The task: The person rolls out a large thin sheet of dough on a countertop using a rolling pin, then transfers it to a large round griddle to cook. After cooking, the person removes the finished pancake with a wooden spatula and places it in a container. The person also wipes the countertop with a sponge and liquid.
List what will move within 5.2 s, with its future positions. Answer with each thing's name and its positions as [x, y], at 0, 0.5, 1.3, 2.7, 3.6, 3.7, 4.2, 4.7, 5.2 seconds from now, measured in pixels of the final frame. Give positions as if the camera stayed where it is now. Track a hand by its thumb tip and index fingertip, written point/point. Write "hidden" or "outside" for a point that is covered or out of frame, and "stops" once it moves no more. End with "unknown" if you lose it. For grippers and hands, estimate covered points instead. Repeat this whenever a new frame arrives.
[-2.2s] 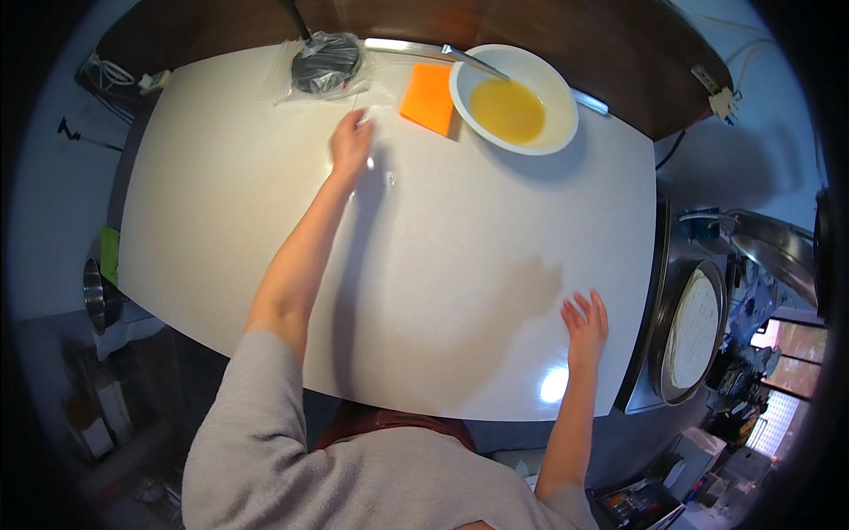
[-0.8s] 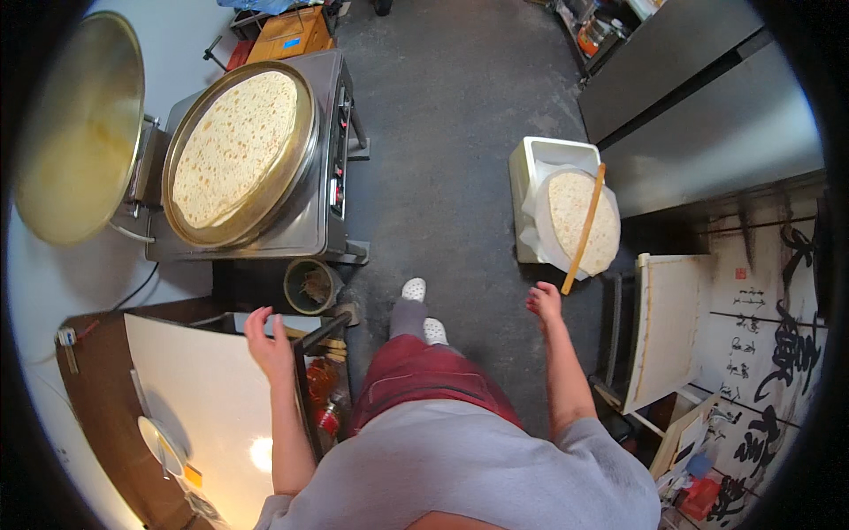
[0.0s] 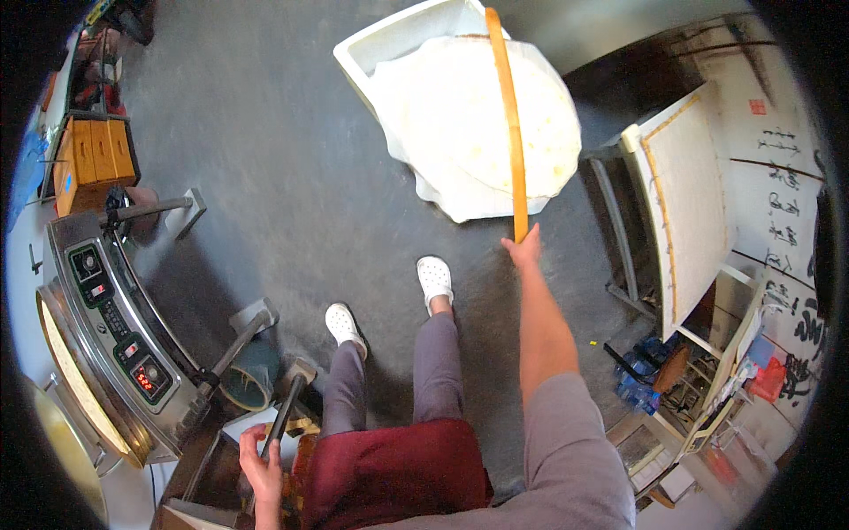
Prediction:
long wooden spatula: [512, 126] [299, 50] [85, 405] [100, 420] hidden hidden hidden [122, 468] [103, 436]
large round layered pancake: [77, 378] [77, 378] [77, 378] [81, 378] [96, 487] hidden hidden [76, 391] [77, 383]
left hand: [272, 443]/[262, 430] [425, 336]/[340, 291] [112, 394]/[102, 399] [151, 399]/[156, 419] outside outside outside/[144, 508] [166, 470]/[166, 467] [106, 419]/[104, 399]
right hand: [503, 239]/[534, 224] [410, 347]/[422, 309] [235, 295]/[217, 260] [118, 275]/[115, 266] [89, 352]/[81, 341] [89, 353]/[80, 342] [82, 350]/[72, 334] [142, 452]/[149, 442] [117, 471]/[124, 466]

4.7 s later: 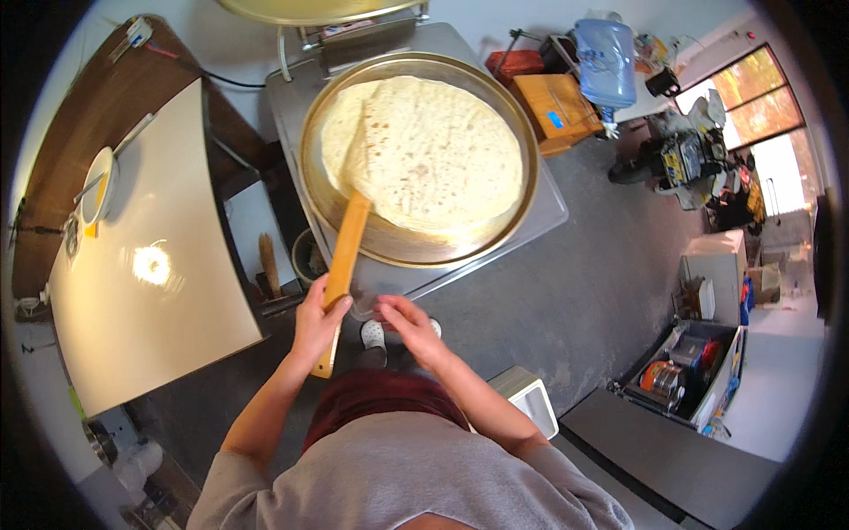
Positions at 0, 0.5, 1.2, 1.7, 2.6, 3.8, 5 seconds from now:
long wooden spatula: [353, 228] [396, 229] [437, 290] [378, 213] [396, 288] [430, 248] [414, 249]
large round layered pancake: [431, 152] [433, 150] [426, 153] [426, 153] [426, 153] [377, 138] [434, 160]
left hand: [347, 300]/[335, 279] [368, 143]/[387, 151] [323, 174]/[312, 161] [332, 317]/[324, 278] [329, 374]/[328, 347] [359, 158]/[351, 144] [399, 340]/[390, 316]
right hand: [388, 308]/[382, 298] [393, 293]/[388, 292] [476, 429]/[468, 428] [372, 359]/[374, 328] [465, 369]/[473, 350] [405, 347]/[406, 339] [435, 301]/[433, 303]

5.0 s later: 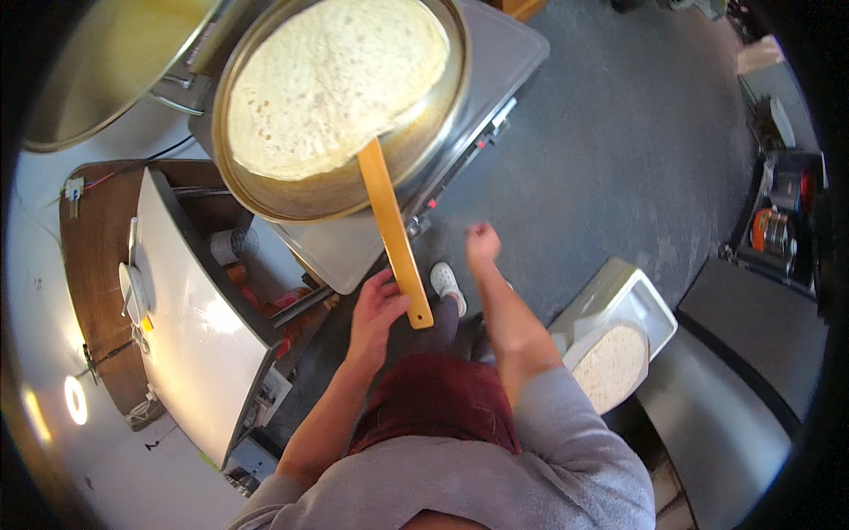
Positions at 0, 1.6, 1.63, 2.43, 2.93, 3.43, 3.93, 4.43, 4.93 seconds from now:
long wooden spatula: [378, 185] [406, 459] [408, 465] [591, 427] [427, 411] [412, 341] [215, 252] [206, 173] [236, 120]
large round layered pancake: [334, 82] [606, 292] [601, 313] [651, 383] [645, 359] stops
left hand: [406, 301]/[390, 274] [338, 468]/[338, 460] [336, 468]/[337, 461] [520, 428]/[528, 418] [310, 446]/[309, 438] [374, 445]/[361, 433] [299, 345]/[279, 328] [268, 238]/[257, 238] [272, 185]/[271, 180]
right hand: [472, 225]/[473, 228] [625, 385]/[600, 340] [621, 397]/[602, 358] [644, 443]/[646, 435] [541, 497]/[536, 500] [603, 442]/[600, 440] [593, 383]/[592, 388] [587, 319]/[590, 328] [568, 330]/[572, 343]

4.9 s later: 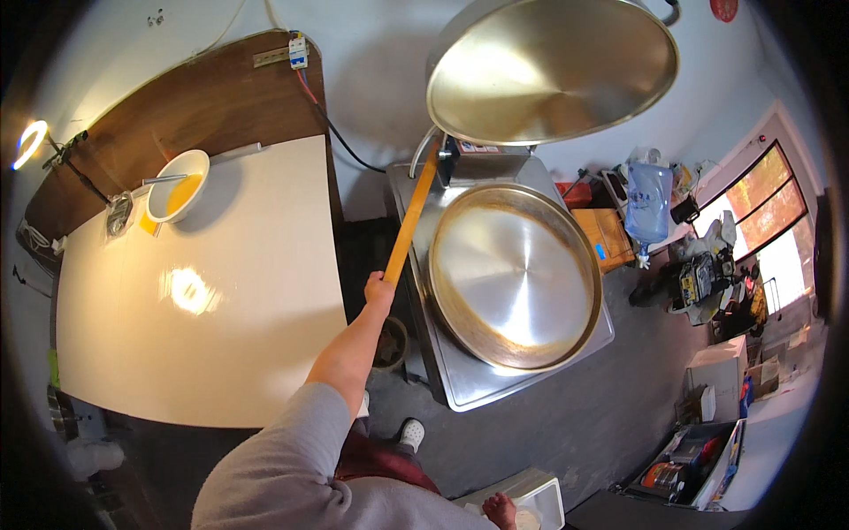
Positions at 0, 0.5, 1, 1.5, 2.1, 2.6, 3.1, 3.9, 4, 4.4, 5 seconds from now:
long wooden spatula: [413, 215] [396, 225] stops
left hand: [385, 282]/[382, 273] [310, 89]/[314, 98] [303, 61]/[304, 68] [307, 76]/[306, 79] [251, 387]/[238, 369] [207, 510]/[191, 506] outside outside outside/[148, 529] [124, 490]/[115, 485] [80, 377]/[72, 365]
right hand: [499, 492]/[498, 500] [475, 462]/[473, 472] [470, 451]/[466, 461] [469, 456]/[463, 467] [515, 427]/[512, 433] [389, 396]/[385, 392] [163, 435]/[175, 443] [123, 341]/[126, 313] [119, 333]/[123, 305] [94, 333]/[93, 307] [93, 385]/[89, 378]

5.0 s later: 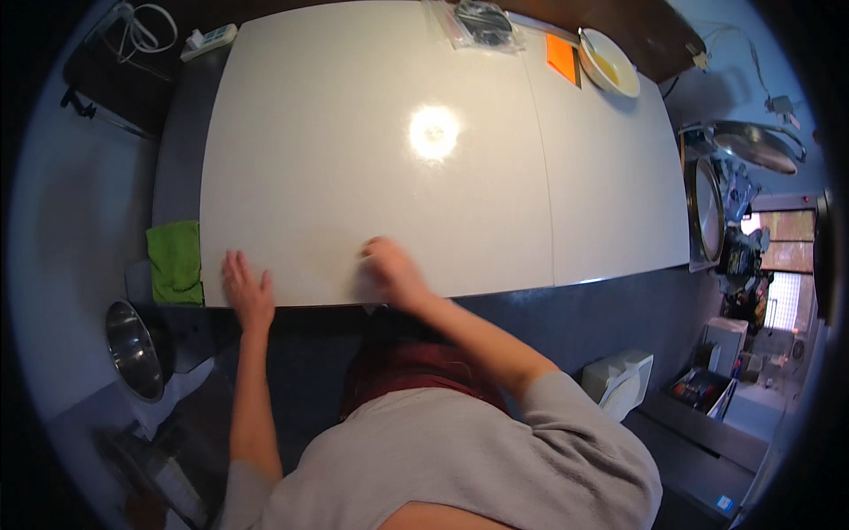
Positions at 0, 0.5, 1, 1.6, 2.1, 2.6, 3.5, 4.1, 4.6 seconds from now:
bamboo mat with white cloth lining: [559, 503] [559, 503] [559, 503] [559, 503] [559, 503] [559, 503] [559, 484] [559, 482] [564, 494]
left hand: [266, 272]/[241, 251] [521, 270]/[532, 233] [590, 353]/[590, 363] [601, 405]/[618, 395] [628, 357]/[632, 353] [615, 440]/[615, 442] [590, 447]/[588, 448] stops
right hand: [376, 274]/[372, 261] [516, 348]/[541, 335] [561, 407]/[581, 386] [613, 443]/[616, 426] [521, 497]/[517, 492] [520, 490]/[517, 493] [510, 478]/[513, 484] [506, 479]/[508, 484] [517, 498]/[517, 500]

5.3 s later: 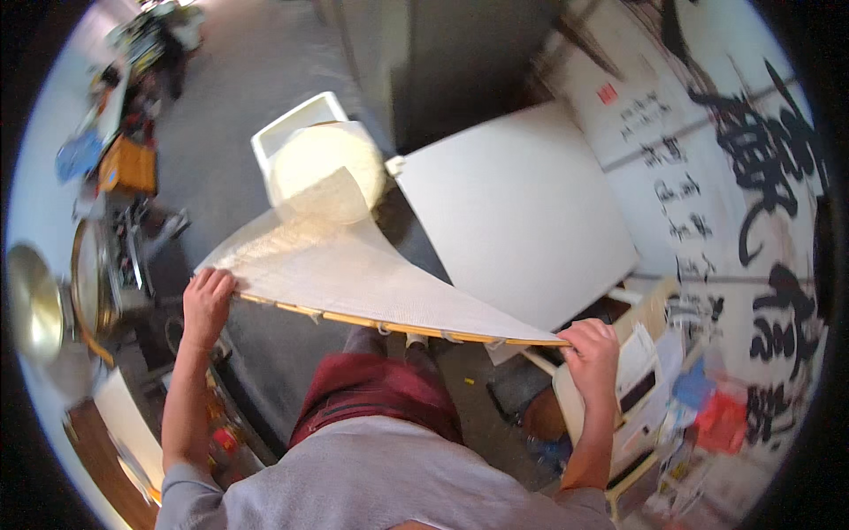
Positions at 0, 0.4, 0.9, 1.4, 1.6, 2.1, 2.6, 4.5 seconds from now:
bamboo mat with white cloth lining: [352, 276] [251, 444] outside outside outside hidden outside outside
left hand: [231, 288]/[230, 285] [209, 456]/[208, 455] outside outside unknown
right hand: [563, 347]/[565, 339] [414, 321]/[401, 319] [170, 455]/[165, 455] outside unknown

